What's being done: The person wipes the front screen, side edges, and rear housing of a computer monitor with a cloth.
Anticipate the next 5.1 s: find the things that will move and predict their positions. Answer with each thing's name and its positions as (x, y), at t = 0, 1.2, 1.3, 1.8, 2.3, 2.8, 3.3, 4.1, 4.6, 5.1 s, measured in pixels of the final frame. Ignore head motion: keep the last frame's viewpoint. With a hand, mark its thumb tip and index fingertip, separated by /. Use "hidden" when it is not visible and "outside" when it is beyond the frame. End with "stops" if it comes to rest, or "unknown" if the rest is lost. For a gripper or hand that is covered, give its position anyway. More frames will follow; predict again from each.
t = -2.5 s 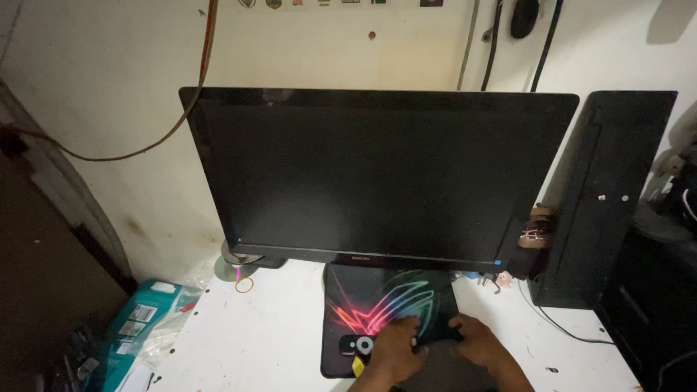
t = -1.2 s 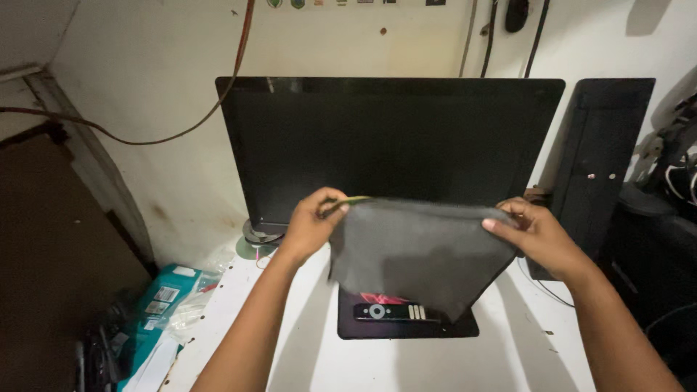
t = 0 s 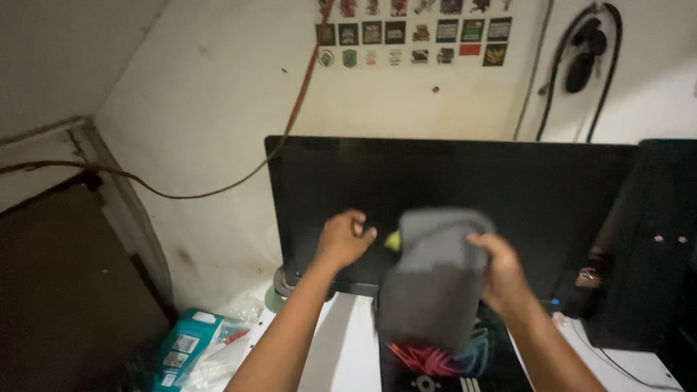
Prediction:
gray and yellow cleaning cloth: (433, 278) (334, 133) (323, 136) (290, 160) (297, 156) (417, 157) (524, 104) (312, 157) (319, 204) (305, 158)
left hand: (373, 232)/(363, 220) (253, 141)/(278, 145) (250, 139)/(278, 143) (251, 145)/(274, 158) (257, 140)/(260, 137) (261, 138)/(266, 138) (256, 135)/(277, 140) (237, 130)/(272, 132) (227, 133)/(270, 136) (229, 189)/(269, 184)
right hand: (476, 236)/(460, 240) (306, 151)/(317, 139) (291, 149)/(301, 141) (257, 148)/(265, 134) (277, 142)/(284, 135) (424, 149)/(423, 142) (492, 115)/(522, 113) (296, 176)/(267, 166) (297, 228)/(268, 214) (288, 176)/(258, 158)

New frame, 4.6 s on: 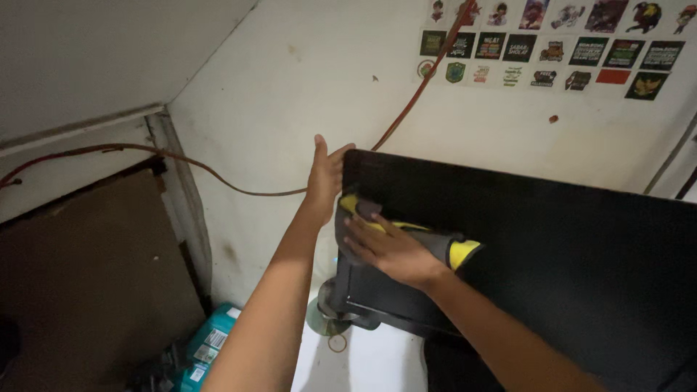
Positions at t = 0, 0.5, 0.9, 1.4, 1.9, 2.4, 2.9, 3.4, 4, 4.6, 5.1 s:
gray and yellow cleaning cloth: (403, 234) (400, 181) (402, 269) (399, 202) (396, 273) (401, 211) (393, 286) (395, 320) (386, 253) (403, 300) (377, 199)
left hand: (316, 139)/(356, 146) (306, 200)/(343, 197) (299, 204)/(344, 205) (299, 221)/(340, 226) (298, 228)/(341, 232) (304, 232)/(340, 235) (312, 227)/(344, 228) (323, 241)/(343, 237) (325, 262)/(346, 260) (323, 260)/(341, 259) (352, 226)/(329, 204)
right hand: (373, 256)/(345, 236) (375, 198)/(348, 173) (372, 284)/(353, 273) (378, 215)/(349, 191) (373, 287)/(352, 275) (363, 217)/(355, 195) (362, 299)/(345, 290) (360, 329)/(348, 318) (372, 267)/(359, 249) (372, 308)/(359, 292) (361, 225)/(346, 195)

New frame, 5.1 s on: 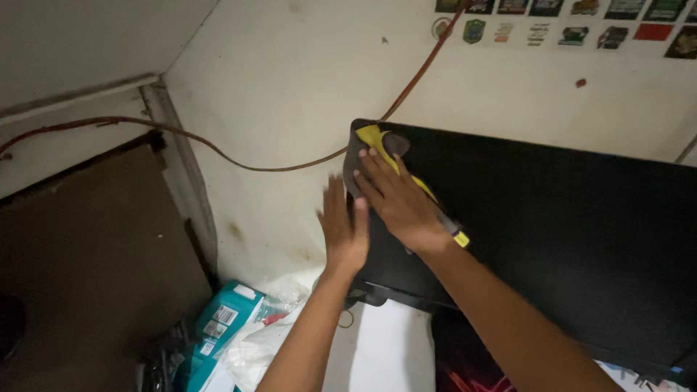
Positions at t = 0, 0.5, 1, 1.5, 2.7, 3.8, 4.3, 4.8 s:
gray and yellow cleaning cloth: (390, 172) (492, 161) (496, 151) outside outside outside outside outside
left hand: (363, 201)/(338, 178) (437, 167)/(410, 121) (443, 162)/(416, 128) (449, 153)/(421, 126) (500, 156)/(459, 131) outside/(670, 170) outside outside
right hand: (373, 200)/(357, 168) (477, 195)/(462, 149) (476, 172)/(467, 139) outside outside outside outside outside

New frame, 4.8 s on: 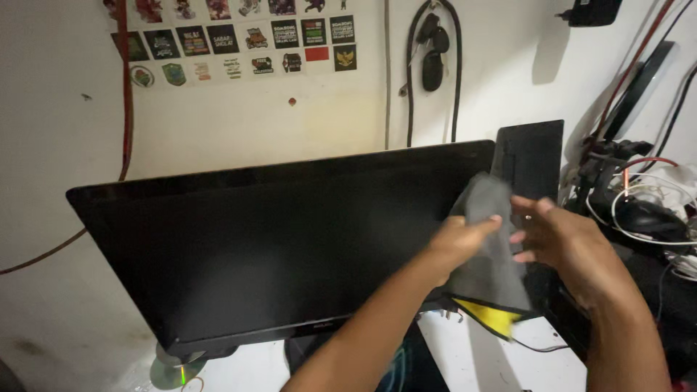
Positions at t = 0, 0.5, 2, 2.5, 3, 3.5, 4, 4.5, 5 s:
gray and yellow cleaning cloth: (490, 256) (516, 233) (486, 162) (465, 261) (499, 172) (470, 245) (428, 147) (502, 118) (482, 146)
left hand: (502, 221)/(490, 231) (489, 188)/(491, 173) (415, 154)/(410, 143) (416, 159)/(409, 144) (425, 154)/(420, 142) (424, 159)/(420, 143) (412, 178)/(388, 96) (412, 182)/(388, 96) (422, 189)/(429, 135)
right hand: (544, 204)/(522, 209) (539, 226)/(533, 213) (500, 150)/(524, 134) (471, 253)/(486, 236) (496, 185)/(518, 145) (472, 270)/(469, 238) (426, 146)/(403, 134) (482, 122)/(473, 121) (486, 139)/(483, 117)

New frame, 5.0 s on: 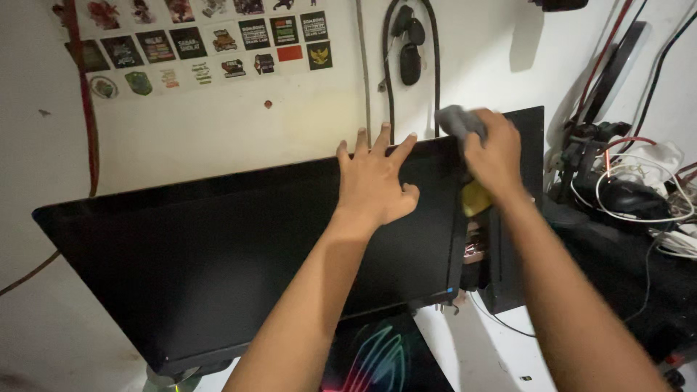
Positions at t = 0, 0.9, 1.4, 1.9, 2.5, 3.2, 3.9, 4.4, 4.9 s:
gray and yellow cleaning cloth: (466, 142) (481, 181) (408, 262) (424, 151) (418, 239) (449, 254) (465, 171) (456, 270) (444, 239)
left hand: (407, 190)/(411, 134) (410, 172)/(408, 137) (403, 174)/(404, 139) (365, 189)/(359, 146) (371, 192)/(366, 145) (403, 200)/(403, 143) (404, 203)/(407, 141) (393, 213)/(399, 148) (358, 317)/(357, 323)
right hand: (470, 134)/(465, 112) (477, 207)/(501, 169) (416, 285)/(391, 265) (434, 185)/(416, 150) (424, 260)/(411, 250) (450, 282)/(437, 258) (464, 195)/(474, 151) (448, 301)/(461, 266) (441, 274)/(449, 233)

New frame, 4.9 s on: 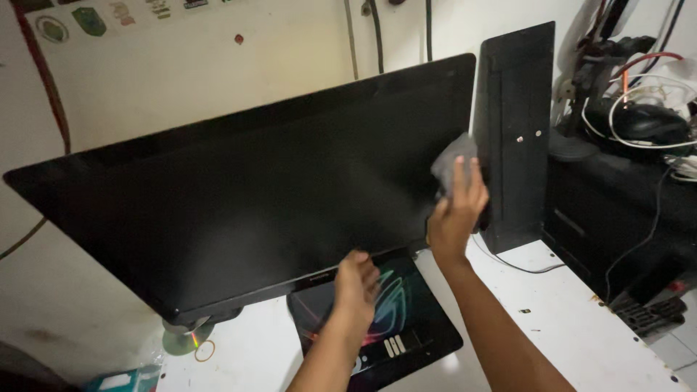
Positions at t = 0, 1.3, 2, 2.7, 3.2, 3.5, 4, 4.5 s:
gray and yellow cleaning cloth: (453, 166) (420, 248) (416, 241) (423, 254) (363, 266) (328, 280) (339, 274) (296, 293)
left hand: (364, 253)/(364, 258) (317, 267)/(333, 270) (294, 273)/(311, 277) (295, 280)/(315, 279) (295, 280)/(316, 280) (289, 281)/(315, 276) (279, 286)/(302, 282) (236, 301)/(284, 283)
right hand: (449, 203)/(459, 159) (420, 249)/(433, 234) (424, 240)/(430, 232) (428, 257)/(432, 230) (364, 291)/(363, 252) (351, 294)/(338, 270) (343, 297)/(333, 270) (319, 311)/(301, 289)

